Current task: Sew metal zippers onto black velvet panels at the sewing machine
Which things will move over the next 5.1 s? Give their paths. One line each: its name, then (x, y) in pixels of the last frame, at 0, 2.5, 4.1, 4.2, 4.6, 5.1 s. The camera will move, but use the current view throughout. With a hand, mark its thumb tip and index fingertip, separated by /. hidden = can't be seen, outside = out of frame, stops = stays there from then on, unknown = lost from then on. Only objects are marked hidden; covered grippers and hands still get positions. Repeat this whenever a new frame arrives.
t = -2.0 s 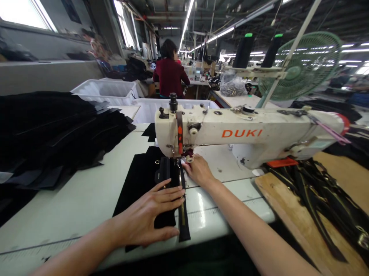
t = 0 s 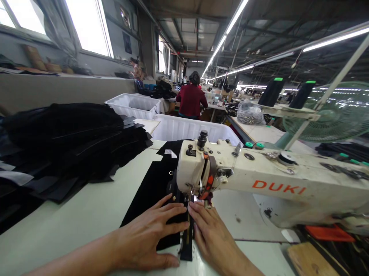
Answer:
black velvet panel with leather patch and ring: (155, 195) hidden (231, 229) (232, 237) (232, 255) (225, 248)
metal zipper with black tape: (187, 226) hidden (194, 224) (189, 242) (188, 256) (186, 248)
plain black velvet panel: hidden hidden hidden (149, 226) (146, 242) (147, 240)
left hand: (176, 269)/(195, 224) (134, 214)/(137, 202) unknown

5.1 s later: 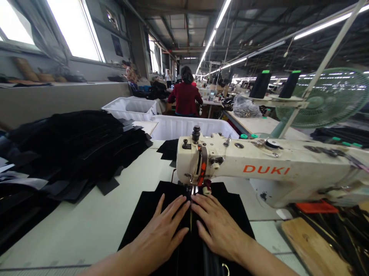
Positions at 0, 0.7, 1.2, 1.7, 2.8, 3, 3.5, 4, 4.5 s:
black velvet panel with leather patch and ring: (225, 226) (222, 221) (224, 217) (224, 214) (226, 213) (226, 211) (223, 198) (234, 230) (234, 235)
metal zipper with black tape: (191, 230) (190, 225) (191, 223) (191, 219) (191, 218) (192, 218) (192, 208) (194, 226) (194, 225)
plain black velvet panel: (156, 226) (155, 219) (157, 217) (157, 215) (158, 213) (159, 211) (161, 205) (156, 233) (154, 235)
left hand: (185, 226)/(192, 203) (183, 224)/(193, 201) (185, 225)/(193, 200) (186, 226)/(193, 199) (185, 226)/(194, 199) (187, 221)/(194, 196) (185, 214)/(193, 196) outside/(196, 256) outside/(186, 254)
right hand: (201, 221)/(189, 205) (201, 220)/(190, 206) (202, 217)/(192, 203) (202, 216)/(191, 201) (204, 219)/(189, 202) (206, 213)/(191, 197) (202, 205)/(190, 196) (200, 267)/(191, 241) (206, 272)/(192, 264)

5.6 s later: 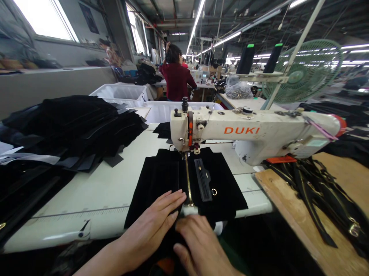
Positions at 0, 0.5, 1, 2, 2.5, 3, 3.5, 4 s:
black velvet panel with leather patch and ring: (218, 182) (217, 181) (216, 180) (211, 166) (211, 160) (210, 157) (211, 156) (211, 153)
metal zipper with black tape: (188, 181) (187, 180) (187, 178) (185, 163) (184, 157) stops
plain black velvet panel: (159, 184) (158, 185) (156, 184) (158, 164) (159, 155) (160, 149) stops
left hand: (174, 215)/(187, 199) (174, 222)/(192, 202) (177, 228)/(193, 204) (177, 200)/(190, 176) (177, 187)/(186, 166) (179, 177)/(187, 160) (179, 174)/(187, 162) (179, 171)/(186, 160)
right hand: (174, 250)/(173, 239) (194, 205)/(186, 197) (190, 204)/(187, 207) (189, 180)/(184, 181) (187, 169)/(182, 169) (190, 162)/(189, 156) (190, 158)/(191, 157) (189, 162)/(182, 157)

